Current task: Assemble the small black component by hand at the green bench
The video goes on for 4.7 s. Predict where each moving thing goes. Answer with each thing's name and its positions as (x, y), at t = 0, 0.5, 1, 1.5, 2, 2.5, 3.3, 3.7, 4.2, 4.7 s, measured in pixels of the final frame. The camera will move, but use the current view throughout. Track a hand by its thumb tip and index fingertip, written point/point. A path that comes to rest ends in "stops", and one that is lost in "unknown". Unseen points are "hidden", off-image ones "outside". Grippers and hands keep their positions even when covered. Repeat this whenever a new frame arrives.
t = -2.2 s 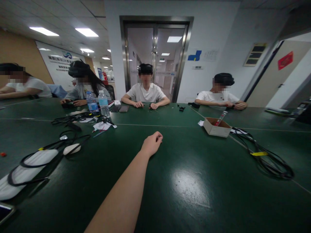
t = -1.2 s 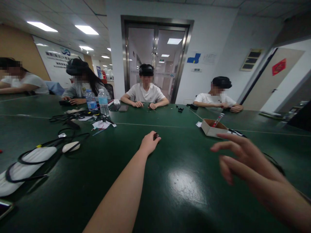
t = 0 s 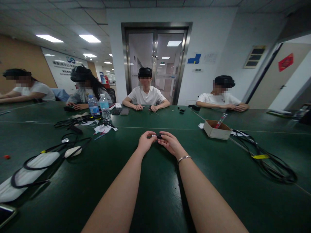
left hand: (157, 137)/(155, 134) (156, 138)/(155, 135) (156, 138)/(155, 136) (156, 138)/(155, 137) (156, 138)/(156, 137) (156, 137)/(156, 138) (156, 135)/(155, 139) (155, 135)/(154, 139) (154, 133)/(153, 143) (153, 133)/(153, 142)

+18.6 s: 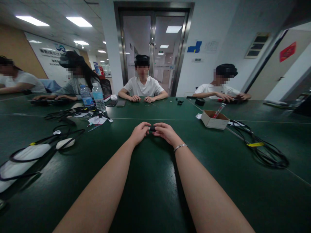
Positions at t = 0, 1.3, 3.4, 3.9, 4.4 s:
small black component with metal tip: (152, 128) (152, 128) (162, 141) (150, 131) (151, 132)
right hand: (155, 129)/(154, 126) (155, 129)/(155, 126) (163, 146)/(159, 143) (149, 136)/(147, 131) (148, 134)/(147, 132)

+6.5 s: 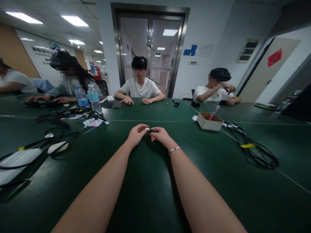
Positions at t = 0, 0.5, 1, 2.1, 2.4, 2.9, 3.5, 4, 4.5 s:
left hand: (148, 130)/(148, 127) (146, 130)/(147, 128) (146, 130)/(148, 130) (145, 128)/(144, 135) (145, 128)/(144, 135) (143, 127)/(143, 136) (142, 126)/(142, 136) (146, 126)/(145, 133) (146, 127)/(145, 131)
right hand: (149, 135)/(148, 131) (153, 130)/(152, 126) (154, 129)/(152, 126) (152, 131)/(151, 127) (152, 131)/(151, 127) (150, 134)/(149, 128) (150, 132)/(149, 128) (152, 126)/(151, 128) (152, 127)/(152, 128)

